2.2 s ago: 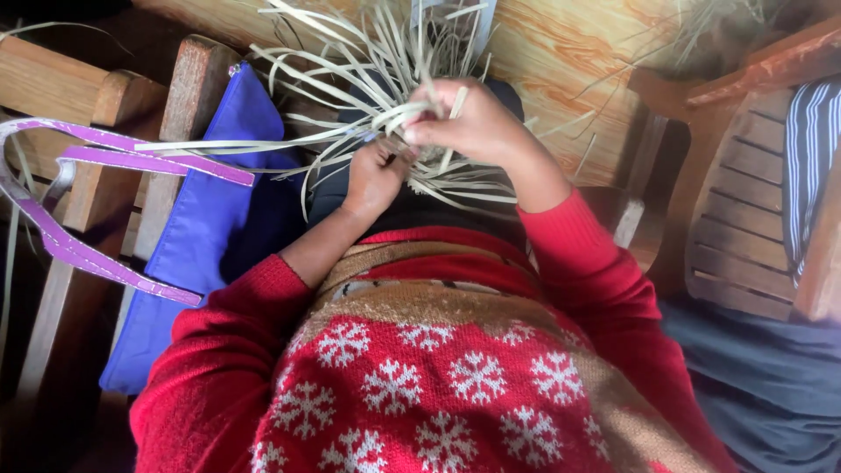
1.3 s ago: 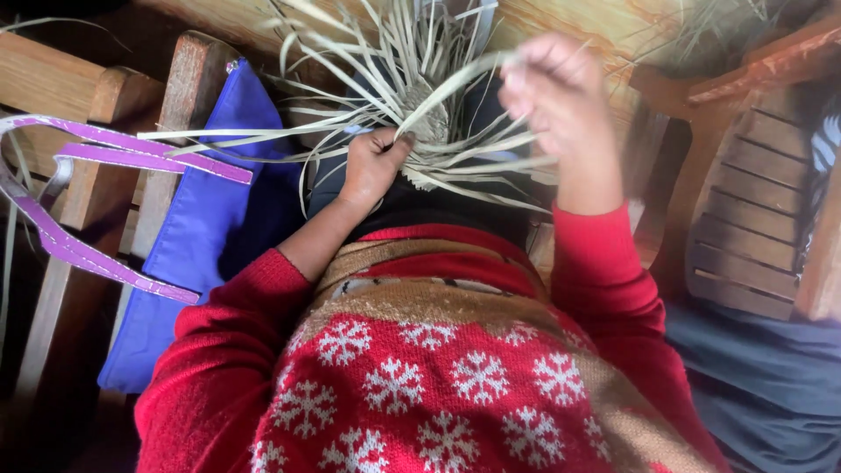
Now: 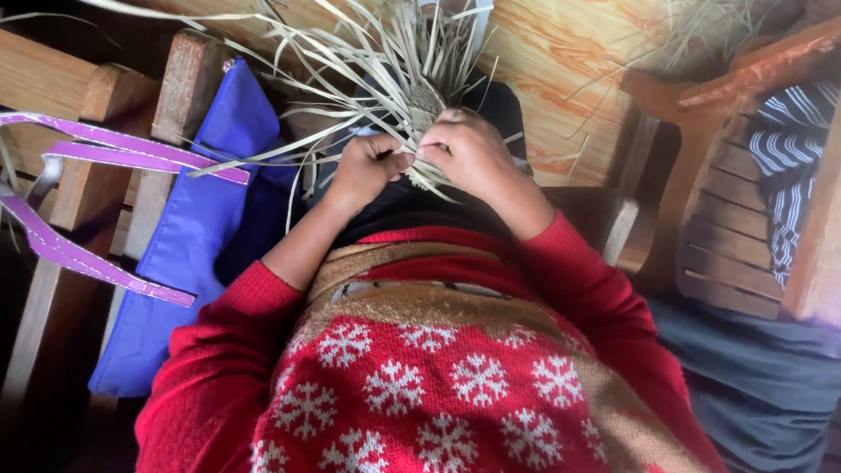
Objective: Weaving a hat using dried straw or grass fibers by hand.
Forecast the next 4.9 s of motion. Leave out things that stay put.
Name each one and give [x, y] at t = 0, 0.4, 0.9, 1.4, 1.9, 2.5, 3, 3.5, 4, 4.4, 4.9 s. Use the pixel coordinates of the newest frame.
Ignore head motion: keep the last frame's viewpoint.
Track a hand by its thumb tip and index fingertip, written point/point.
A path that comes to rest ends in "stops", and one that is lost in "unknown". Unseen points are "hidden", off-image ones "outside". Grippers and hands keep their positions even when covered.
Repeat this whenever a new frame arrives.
left hand: [414, 158]/[407, 152] [417, 150]/[412, 150] [421, 152]/[419, 155] [409, 154]/[403, 139] [408, 159]/[404, 165] [395, 162]/[400, 154] [414, 144]/[415, 154] [415, 154]/[410, 148] [412, 152]/[404, 151] [409, 155]/[407, 155] [419, 139]/[417, 139]
right hand: [421, 148]/[425, 147] [421, 132]/[428, 138] [417, 137]/[434, 143] [437, 155]/[442, 155] [414, 142]/[381, 103] [416, 135]/[387, 107] [418, 136]/[397, 104] [409, 131]/[413, 148] [422, 160]/[439, 156] [456, 120]/[457, 121] [437, 123]/[430, 119]

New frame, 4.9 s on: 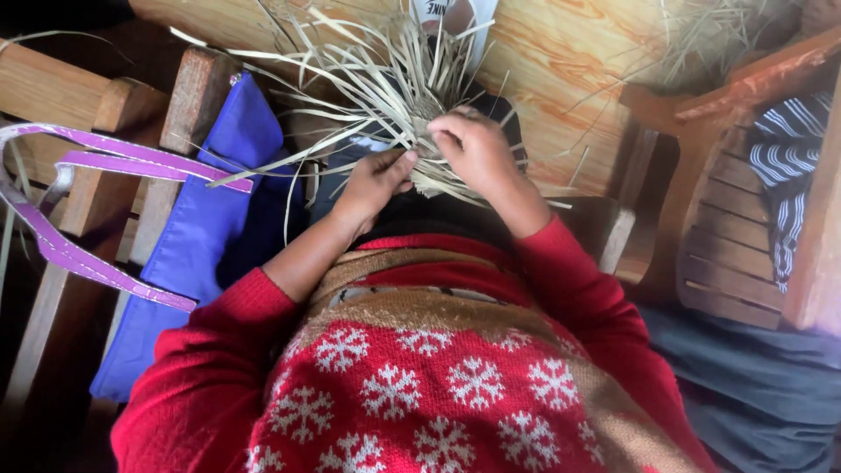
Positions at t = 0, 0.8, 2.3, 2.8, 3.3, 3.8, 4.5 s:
left hand: [418, 149]/[416, 149] [412, 136]/[399, 143] [378, 138]/[362, 137] [402, 156]/[380, 157] [407, 147]/[412, 145] [408, 146]/[409, 148] [394, 156]/[393, 148]
right hand: [436, 134]/[429, 130] [415, 140]/[419, 131] [401, 148]/[388, 138] [415, 126]/[393, 111] [391, 137]/[395, 119] [399, 171]/[407, 170] [446, 150]/[447, 145]

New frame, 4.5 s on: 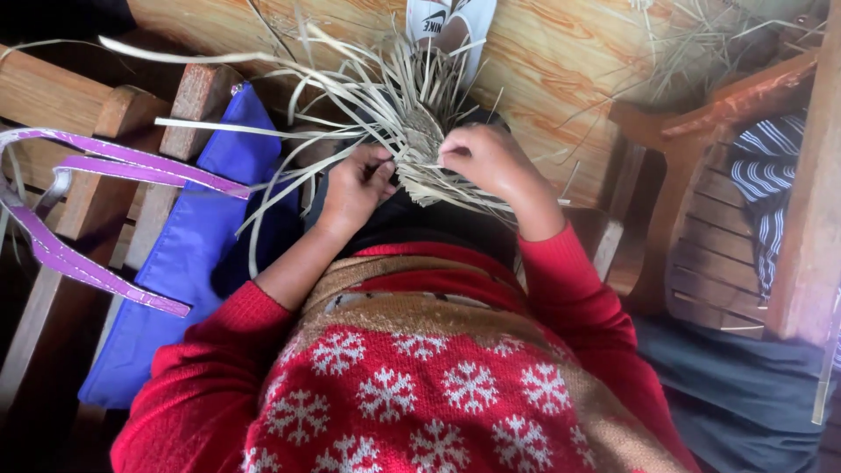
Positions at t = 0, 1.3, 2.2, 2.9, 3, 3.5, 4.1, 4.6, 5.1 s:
left hand: [389, 167]/[388, 159] [413, 182]/[417, 191] [408, 182]/[416, 188] [422, 180]/[419, 178] [418, 180]/[418, 183] [416, 172]/[417, 169] [407, 174]/[409, 169] [411, 167]/[411, 165] [417, 168]/[416, 164]
right hand: [439, 161]/[441, 156] [429, 194]/[435, 192] [427, 178]/[431, 185] [417, 160]/[420, 176] [417, 161]/[424, 181] [433, 177]/[432, 168] [577, 176]/[509, 199] [630, 120]/[554, 138] [436, 180]/[439, 157]

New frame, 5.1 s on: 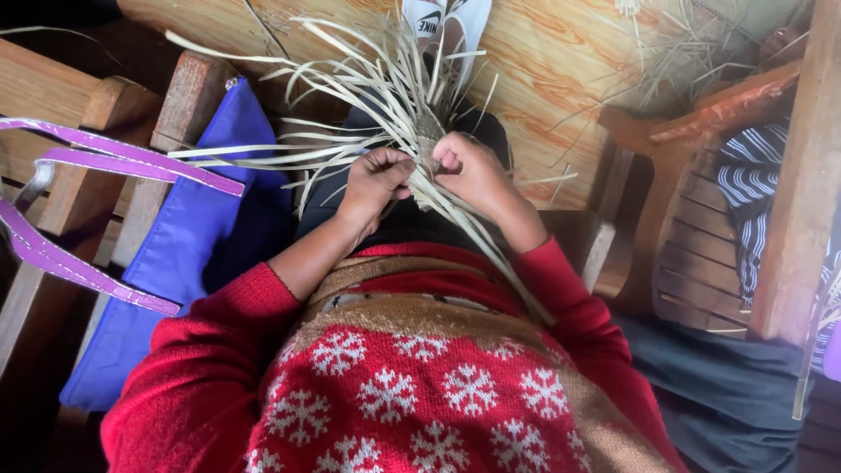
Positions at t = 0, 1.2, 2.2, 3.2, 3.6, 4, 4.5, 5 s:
partly woven straw hat with loose fibers: [423, 142] [420, 138] [418, 137] [415, 139] [425, 140] [426, 143] [447, 158] [439, 150]
left hand: [415, 166]/[414, 162] [410, 162]/[411, 157] [407, 167]/[405, 166] [401, 161]/[399, 163] [410, 158]/[407, 166] [421, 158]/[408, 178] [439, 214]/[443, 208] [458, 398]/[472, 344]
right hand: [433, 179]/[437, 156] [403, 152]/[407, 148] [400, 155]/[400, 158] [397, 144]/[396, 140] [430, 177]/[430, 182] [411, 194]/[434, 175] [434, 216]/[454, 208] [427, 206]/[454, 198]

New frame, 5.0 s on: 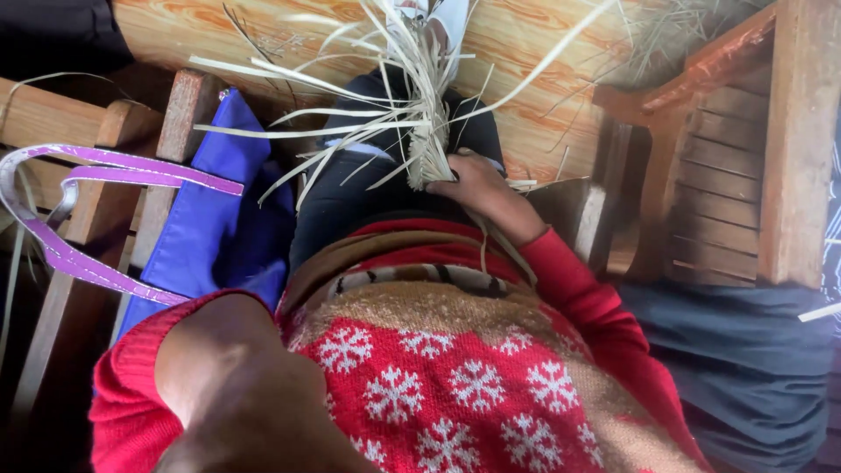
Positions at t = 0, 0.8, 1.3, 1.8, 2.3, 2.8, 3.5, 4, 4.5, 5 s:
partly woven straw hat with loose fibers: [427, 134] [433, 143] [425, 141] [418, 135] [417, 134] [416, 133] [402, 130] [398, 137] [379, 131] [399, 140]
left hand: [425, 300]/[435, 254] [416, 173]/[392, 154] [413, 151]/[409, 159] [408, 151]/[400, 150] [403, 146]/[399, 148] [394, 139]/[392, 143] [402, 148]/[398, 143] [388, 151]/[386, 163] [390, 171]/[385, 175] [376, 174]/[386, 171]
right hand: [422, 189]/[448, 180] [417, 189]/[446, 195] [423, 189]/[440, 200] [483, 171]/[481, 147] [448, 153]/[444, 137] [452, 147]/[440, 136] [403, 147]/[390, 130] [396, 156]/[395, 147] [337, 250]/[333, 255] [424, 152]/[413, 130]

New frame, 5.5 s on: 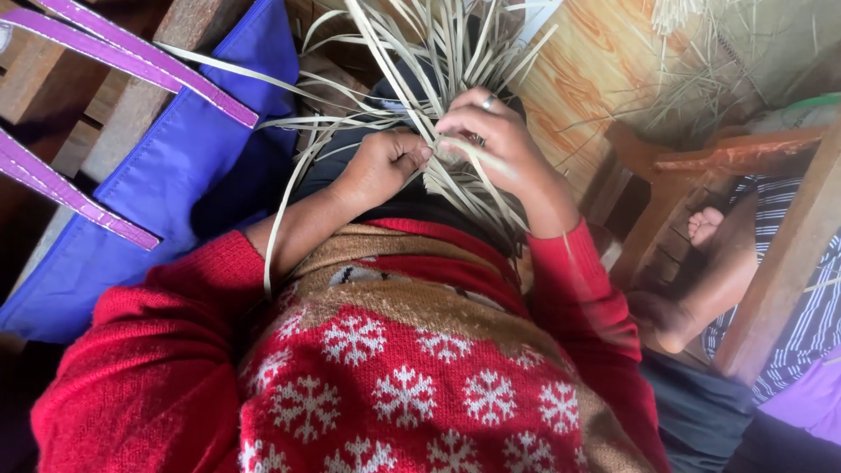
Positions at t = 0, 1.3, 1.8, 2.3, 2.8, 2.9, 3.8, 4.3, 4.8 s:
partly woven straw hat with loose fibers: [451, 131] [460, 135] [456, 133] [458, 132] [462, 132] [462, 127] [460, 131] [465, 130] [478, 132]
left hand: [429, 151]/[427, 165] [439, 147]/[424, 166] [436, 142]/[423, 157] [447, 156]/[409, 167] [437, 147]/[445, 154] [436, 138]/[449, 143] [447, 149]/[414, 167] [450, 143]/[447, 144] [472, 138]/[460, 151]
right hand: [437, 147]/[439, 133] [454, 133]/[447, 144] [438, 131]/[447, 133] [424, 124]/[434, 124] [459, 150]/[460, 149] [458, 138]/[459, 145] [445, 135]/[453, 142] [479, 154]/[471, 157] [498, 141]/[491, 142]

